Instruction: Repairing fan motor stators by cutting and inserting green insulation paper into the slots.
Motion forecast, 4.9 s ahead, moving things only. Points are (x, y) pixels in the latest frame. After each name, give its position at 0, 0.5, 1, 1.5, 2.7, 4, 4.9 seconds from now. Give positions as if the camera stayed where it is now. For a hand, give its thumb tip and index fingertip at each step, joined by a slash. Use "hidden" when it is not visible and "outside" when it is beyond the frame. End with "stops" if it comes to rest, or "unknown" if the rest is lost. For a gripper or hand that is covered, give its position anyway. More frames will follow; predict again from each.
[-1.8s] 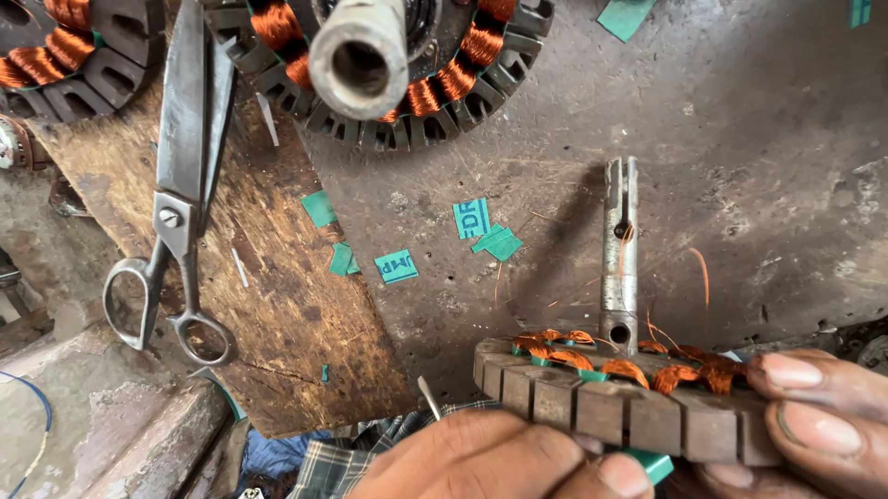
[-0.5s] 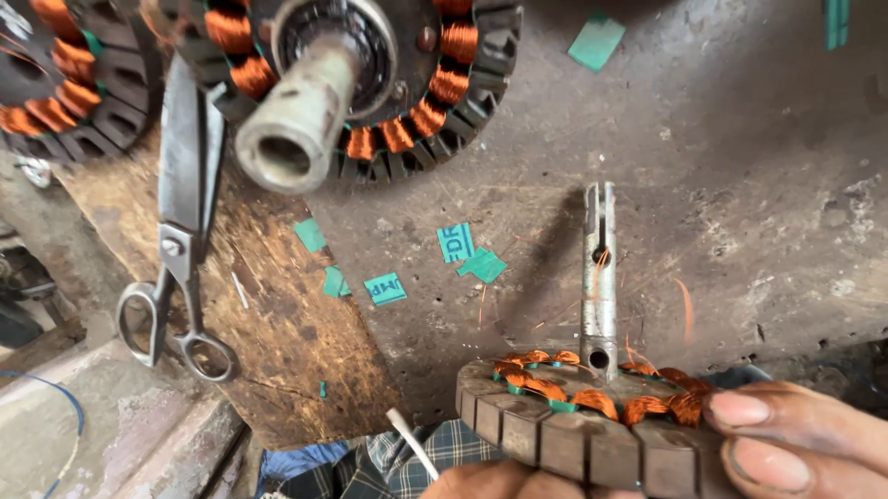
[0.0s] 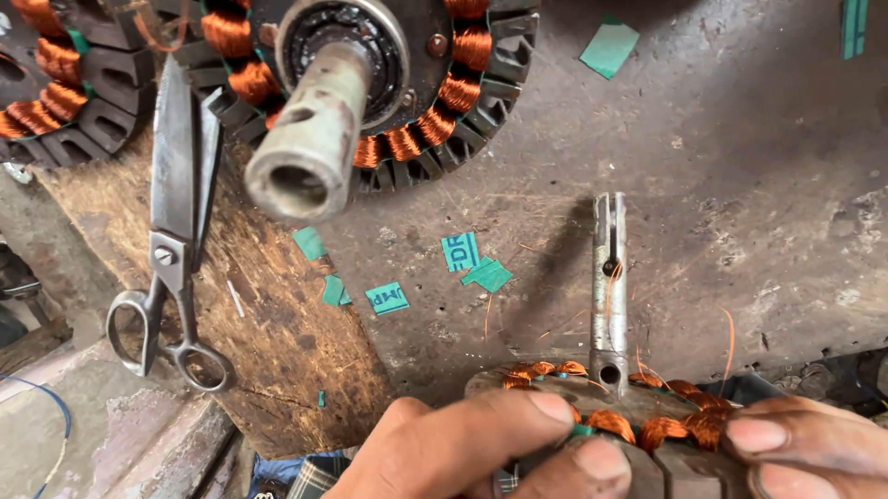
copper-wound stator with silver shaft: (610, 427) (613, 428) outside outside outside outside (601, 491)
red-handled screwdriver: (443, 480) outside outside outside outside hidden outside
left hand: (589, 456)/(545, 426) (607, 486)/(613, 467) outside outside outside unknown

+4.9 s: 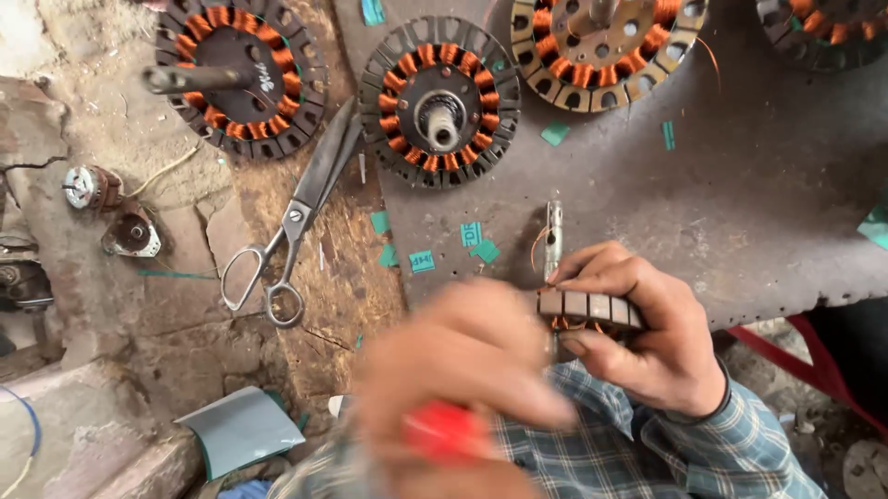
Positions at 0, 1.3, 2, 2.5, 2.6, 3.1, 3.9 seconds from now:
copper-wound stator with silver shaft: (562, 305) (544, 288) (540, 293) (544, 291) (544, 292) (543, 291) (551, 292)
red-handled screwdriver: (444, 431) (384, 254) (460, 409) (467, 403) (479, 413) (494, 452) (499, 379)
green paper piece printed JMP: (422, 261) (408, 254) (558, 377) (562, 381) (564, 380) (572, 385) (545, 306)
left hand: (517, 423)/(528, 384) (413, 261)/(392, 247) (542, 393)/(539, 361) (564, 400)/(544, 365) (567, 397)/(547, 364) (551, 395)/(561, 363) (514, 329)/(519, 287)
right hand: (570, 339)/(579, 296) (578, 294)/(600, 271) (567, 377)/(577, 353) (574, 382)/(575, 360) (576, 393)/(578, 369) (568, 394)/(582, 364) (559, 322)/(591, 310)

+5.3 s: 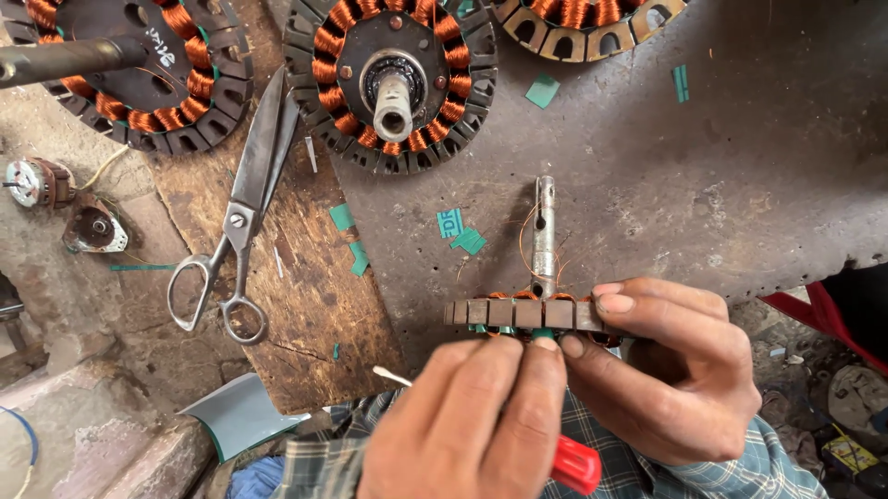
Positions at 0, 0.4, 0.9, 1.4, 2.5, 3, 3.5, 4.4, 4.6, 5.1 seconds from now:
copper-wound stator with silver shaft: (541, 313) (544, 312) (532, 314) (544, 324) (549, 330) (549, 244) (542, 334) (587, 326) (588, 318) (553, 326)
red-handled screwdriver: (572, 464) (484, 418) (492, 418) (455, 370) outside (558, 419) (318, 473) (391, 307) (440, 248) (445, 245)
green paper piece printed JMP: (544, 335) (550, 341) (543, 336) (552, 344) (515, 347) hidden hidden (582, 343) (592, 336) (534, 343)
green paper piece printed FDR: (450, 222) (450, 222) (450, 222) (450, 222) (450, 222) (450, 222) (450, 222) (450, 222) (460, 219) (452, 249)
left hand: (546, 391)/(548, 344) (527, 363)/(518, 332) (530, 360)/(510, 340) (535, 360)/(512, 305) outside/(392, 488) outside/(586, 425) outside/(401, 449) (416, 279)/(405, 256) (457, 249)/(442, 220) (462, 240)/(440, 221)
right hand: (549, 343)/(577, 340) (559, 353)/(591, 332) (562, 338)/(580, 324) (566, 352)/(574, 295) (651, 359)/(608, 293) (575, 366)/(578, 308) (550, 378)/(570, 308) (624, 368)/(652, 308) (655, 338)/(659, 293) (668, 359)/(604, 294)

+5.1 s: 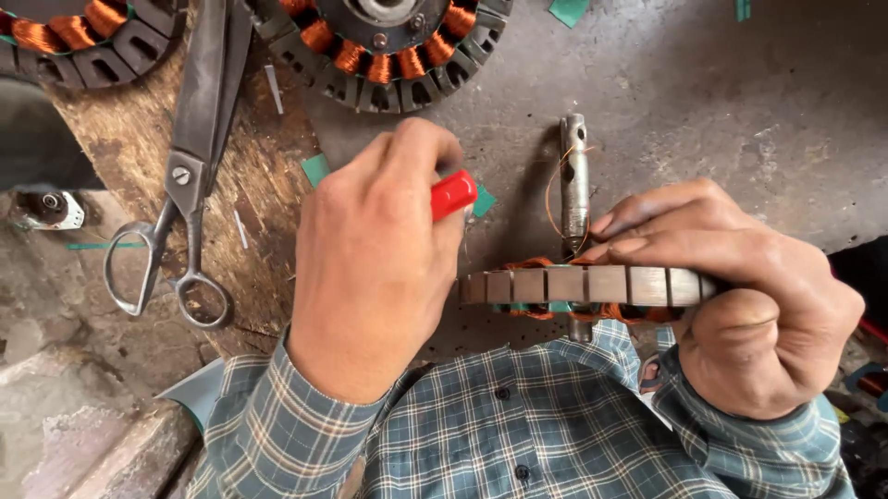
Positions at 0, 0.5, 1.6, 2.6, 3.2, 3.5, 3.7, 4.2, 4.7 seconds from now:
copper-wound stator with silver shaft: (583, 286) (567, 273) (567, 292) (579, 286) (574, 279) (575, 279) (577, 275) (585, 277) (596, 280)
red-handled screwdriver: (452, 195) (346, 270) (486, 479) outside (511, 456) (533, 454) (539, 452) (630, 458) (521, 374)
green paper piece printed JMP: (559, 306) (541, 296) (544, 313) (550, 306) hidden hidden hidden hidden hidden
green paper piece printed FDR: (457, 202) (449, 241) (638, 447) (631, 450) (576, 330) (590, 325) (593, 320) (616, 305) (598, 314)
left hand: (471, 189)/(446, 166) (432, 251)/(434, 221) (622, 484)/(610, 442) (613, 454)/(626, 443) (540, 356)/(549, 327) (552, 347)/(561, 319) (563, 343)/(570, 318) (605, 360)/(619, 308) (566, 347)/(575, 257)
right hand: (740, 320)/(642, 248) (673, 303)/(722, 310) (638, 463)/(642, 431) (635, 464)/(640, 414) (595, 309)/(648, 304) (600, 305)/(652, 301) (598, 304)/(651, 300) (606, 296)/(651, 297) (615, 328)/(694, 243)

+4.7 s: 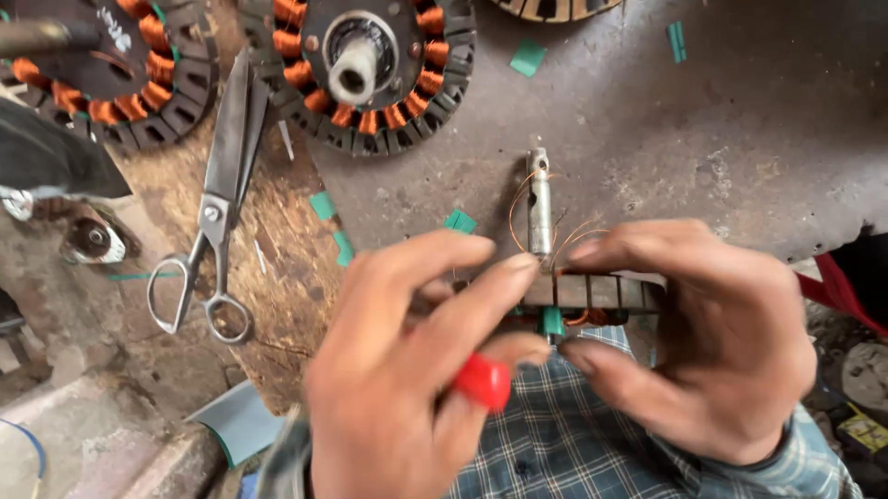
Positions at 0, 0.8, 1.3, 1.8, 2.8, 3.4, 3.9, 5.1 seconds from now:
copper-wound stator with silver shaft: (552, 291) (549, 290) (540, 287) (541, 294) (526, 179) (551, 287) (602, 337) (595, 321)
red-handled screwdriver: (481, 381) (489, 363) (552, 404) (177, 422) (458, 345) (275, 401) (299, 418) (565, 159)
green paper piece printed FDR: (552, 323) (527, 289) (513, 272) hidden hidden hidden hidden hidden
left hand: (525, 355)/(521, 273) (541, 294)/(528, 255) (546, 305)/(551, 304) (317, 481)/(395, 401) (505, 413)/(555, 316) (358, 420)/(390, 434) (419, 319)/(403, 294) (546, 142)/(561, 54)
right hand: (574, 335)/(633, 254) (564, 313)/(582, 262) (610, 286)/(570, 261) (627, 313)/(583, 246) (551, 333)/(550, 249) (562, 328)/(574, 266) (635, 375)/(637, 312) (719, 371)/(664, 290)

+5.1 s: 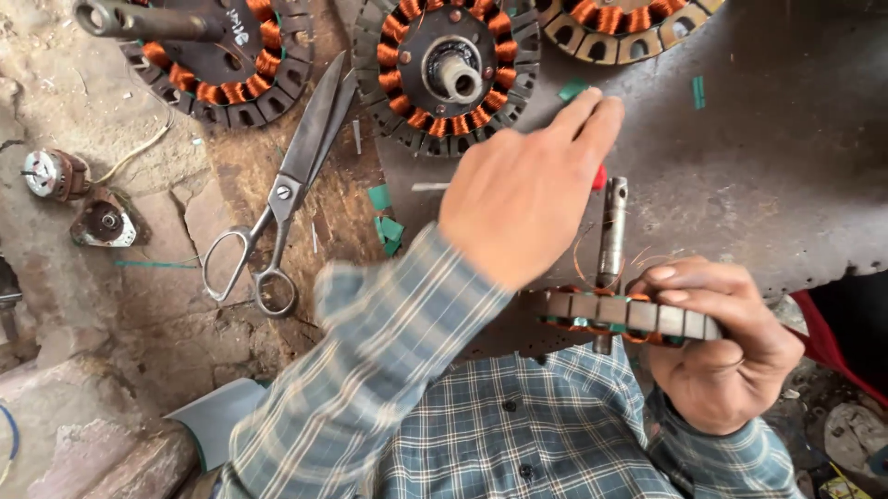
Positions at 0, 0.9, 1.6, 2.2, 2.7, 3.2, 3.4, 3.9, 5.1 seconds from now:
copper-wound stator with silver shaft: (613, 313) (563, 276) (565, 280) (564, 282) (570, 286) (568, 282) (563, 275) (565, 271) (588, 276)
red-handled screwdriver: (597, 177) (366, 229) (484, 419) (460, 405) outside (480, 439) (513, 395) (521, 393) (515, 322)
plain green paper piece: (572, 91) (399, 209) (601, 366) (578, 379) (603, 405) (594, 329) (590, 302) (592, 294) (612, 295)
left hand: (582, 162)/(601, 97) (416, 218)/(378, 207) (582, 373)/(578, 341) (567, 395)/(565, 357) (588, 387)/(586, 370) (568, 361)/(573, 338) (558, 320)/(557, 292) (562, 320)/(566, 284) (580, 316)/(579, 242)
right hand: (719, 350)/(671, 292) (647, 279)/(639, 250) (594, 355)/(613, 326) (583, 374)/(598, 353) (605, 414)/(608, 374) (577, 338)/(625, 310) (584, 304)/(626, 295) (578, 306)/(618, 294) (604, 317)/(635, 243)

